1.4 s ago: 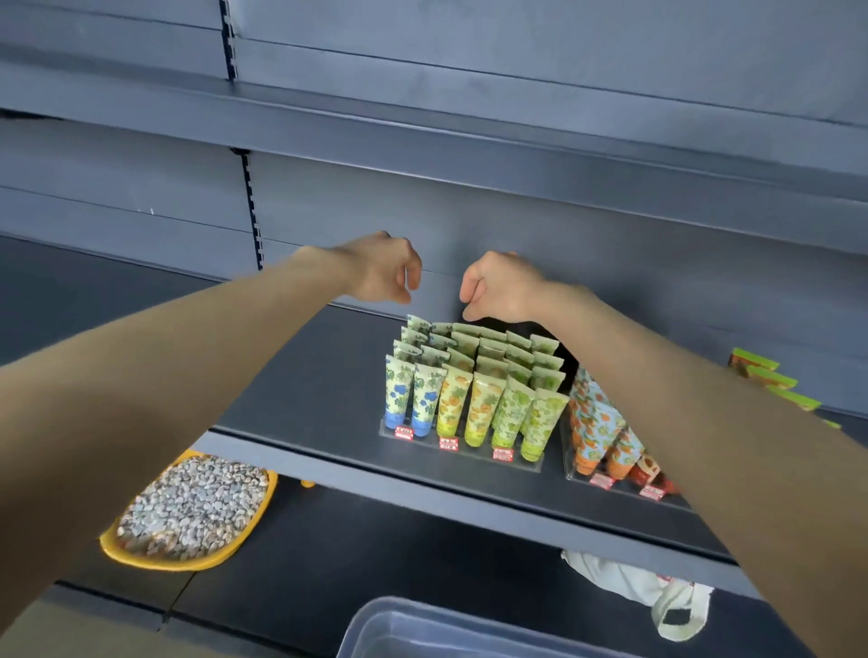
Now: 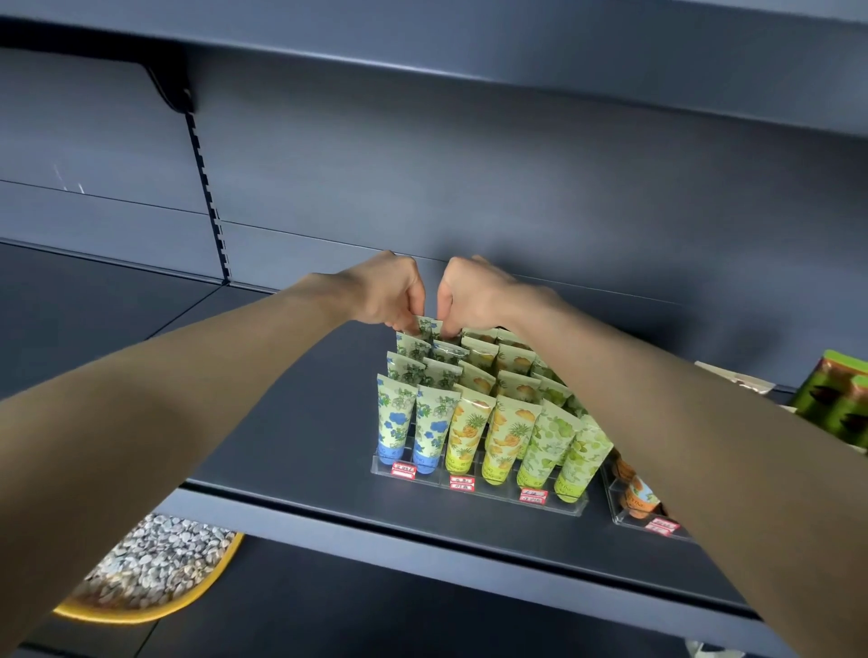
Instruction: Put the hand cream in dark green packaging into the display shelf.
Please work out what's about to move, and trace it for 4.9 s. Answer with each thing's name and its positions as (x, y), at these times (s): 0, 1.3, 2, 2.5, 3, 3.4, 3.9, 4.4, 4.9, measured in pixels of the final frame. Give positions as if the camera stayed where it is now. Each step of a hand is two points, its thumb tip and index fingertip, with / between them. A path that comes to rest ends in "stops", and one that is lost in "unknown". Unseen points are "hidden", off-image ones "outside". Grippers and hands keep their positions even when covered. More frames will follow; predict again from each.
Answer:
left hand: (418, 329)/(414, 327) (418, 318)/(421, 309) (415, 352)/(419, 344) (417, 349)/(418, 345) (416, 348)/(419, 343) (415, 329)/(420, 321) (404, 371)/(407, 359) (404, 365)/(399, 367) (406, 363)/(403, 359)
right hand: (440, 338)/(439, 324) (436, 331)/(443, 318) (440, 350)/(444, 344) (431, 349)/(434, 337) (428, 345)/(435, 335) (426, 339)/(434, 329) (426, 377)/(430, 363) stops

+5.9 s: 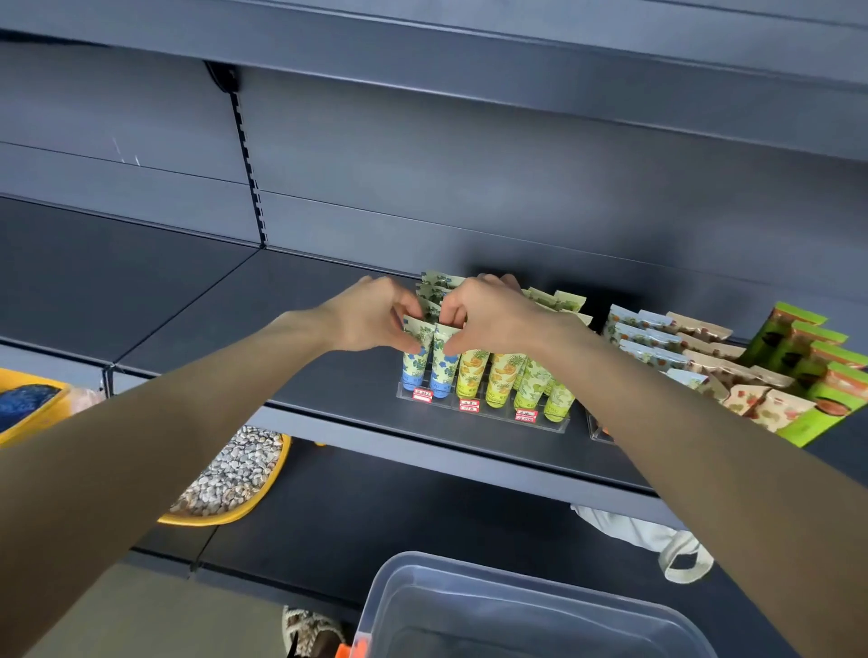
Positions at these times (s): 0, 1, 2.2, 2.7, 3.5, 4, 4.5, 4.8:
left hand: (424, 351)/(422, 325) (424, 343)/(418, 331) (430, 316)/(430, 290) (489, 271)/(486, 258) (490, 288)/(492, 287) (494, 285)/(495, 284) (496, 288)/(500, 287) (489, 286)/(492, 278)
right hand: (438, 352)/(438, 330) (442, 344)/(443, 328) (468, 308)/(473, 302) (519, 283)/(528, 273) (510, 291)/(510, 293) stops

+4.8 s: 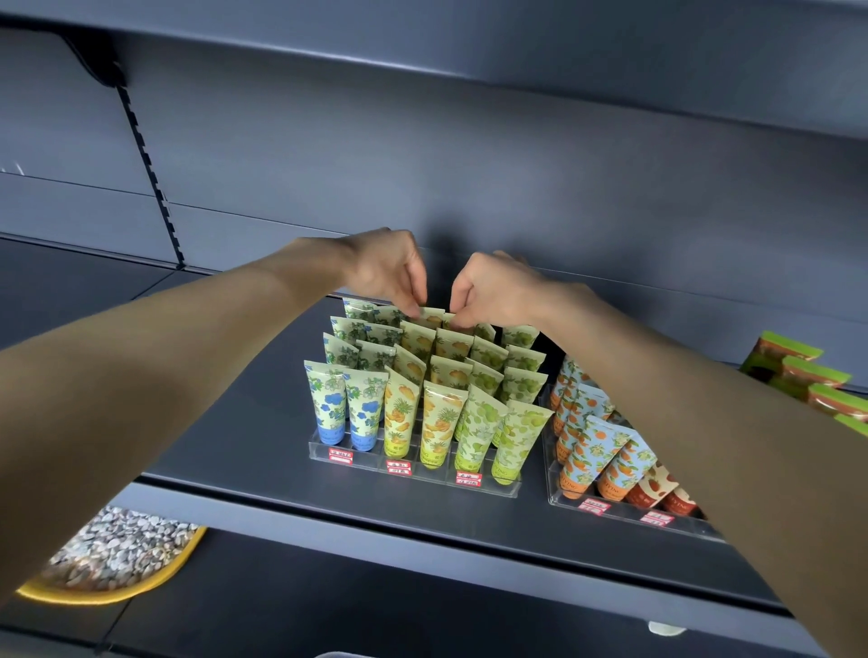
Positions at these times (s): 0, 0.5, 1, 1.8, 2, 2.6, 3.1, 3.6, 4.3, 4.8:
left hand: (423, 317)/(427, 307) (394, 318)/(396, 311) (390, 315)/(397, 313) (397, 307)/(397, 308) (397, 310)/(395, 310) (419, 301)/(420, 294) (421, 336)/(430, 336) (425, 335)/(429, 339) (424, 337)/(427, 326) (419, 370)/(425, 360)
right hand: (447, 325)/(451, 321) (433, 317)/(438, 317) (434, 319)/(443, 320) (434, 316)/(440, 317) (438, 319)/(443, 317) (448, 307)/(451, 299) (451, 345)/(443, 338) (454, 341)/(448, 338) (444, 341)/(446, 330) (447, 371)/(447, 367)

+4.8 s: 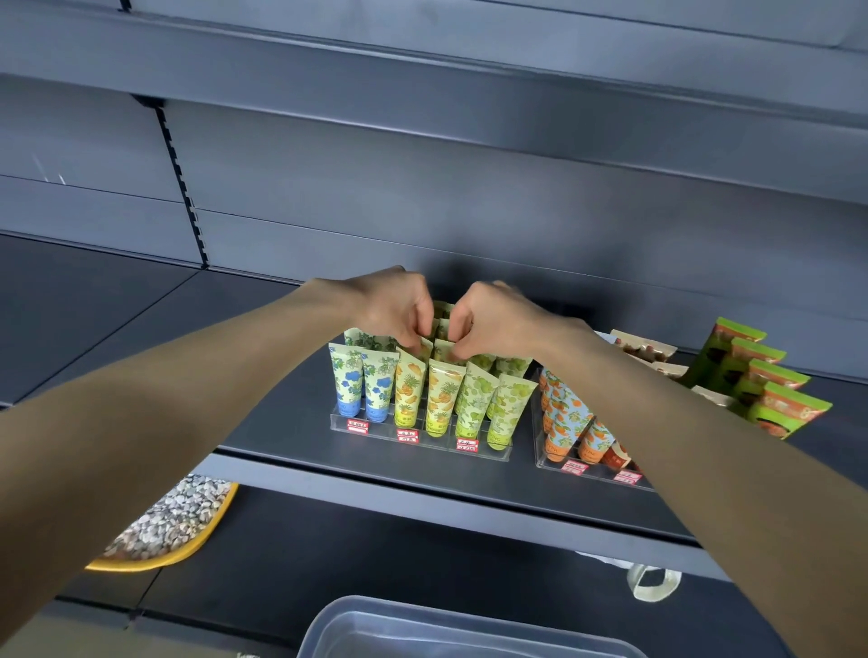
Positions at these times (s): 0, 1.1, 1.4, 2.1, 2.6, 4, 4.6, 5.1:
left hand: (424, 351)/(429, 343) (427, 345)/(429, 341) (426, 333)/(428, 323) (416, 377)/(422, 359) (421, 375)/(419, 366) (456, 315)/(455, 312) (488, 318)/(496, 303) (491, 311)/(495, 309)
right hand: (449, 352)/(448, 349) (445, 354)/(452, 351) (447, 341)/(448, 337) (435, 387)/(440, 376) (441, 385)/(448, 375) (508, 321)/(501, 319) (516, 324)/(516, 309) (520, 325)/(514, 321)

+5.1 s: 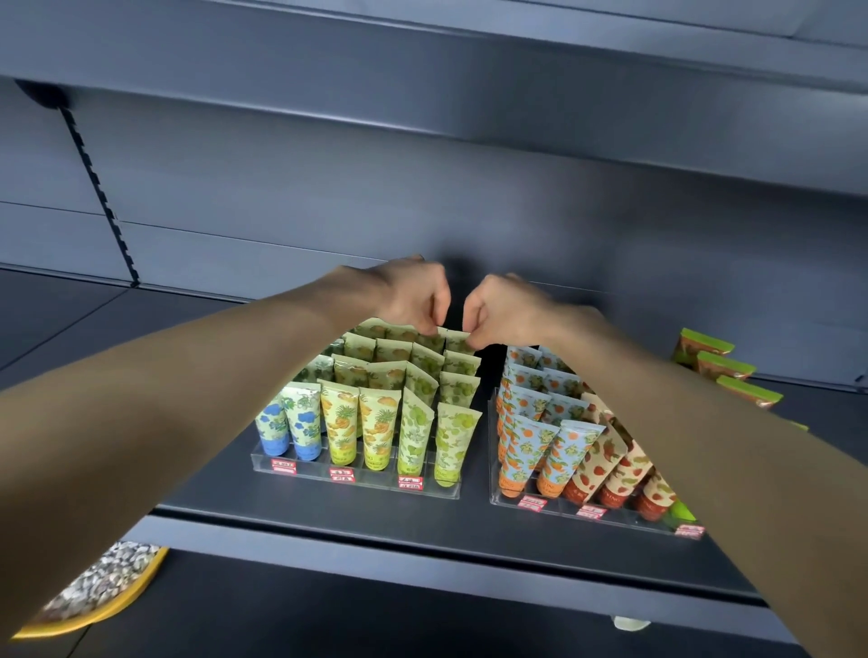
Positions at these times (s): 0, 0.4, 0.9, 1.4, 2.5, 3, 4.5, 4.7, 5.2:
left hand: (437, 328)/(442, 326) (432, 328)/(440, 331) (434, 330)/(446, 332) (436, 332)/(441, 318) (438, 328)/(444, 330) (438, 327)/(443, 330) (431, 353)/(439, 349) stops
right hand: (470, 343)/(462, 339) (468, 344)/(466, 337) (468, 343)/(461, 338) (463, 340)/(462, 338) (465, 343)/(460, 339) (464, 342)/(462, 337) (463, 365)/(455, 357) stops

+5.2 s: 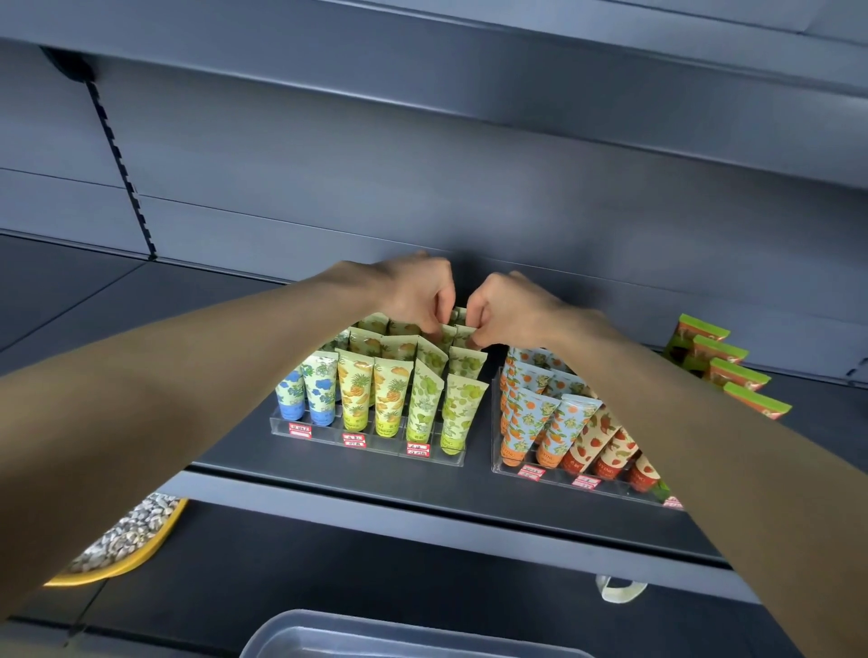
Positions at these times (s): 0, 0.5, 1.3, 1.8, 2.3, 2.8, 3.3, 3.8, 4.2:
left hand: (444, 328)/(448, 328) (453, 322)/(454, 314) (443, 355)/(441, 352) (446, 353)/(445, 351) (447, 355)/(448, 349) (443, 373)/(449, 350) (437, 385)/(436, 367) stops
right hand: (470, 343)/(464, 334) (473, 330)/(474, 323) (462, 368)/(465, 357) (464, 367)/(463, 355) (466, 366)/(463, 356) (467, 374)/(470, 363) (464, 394)/(462, 378) stops

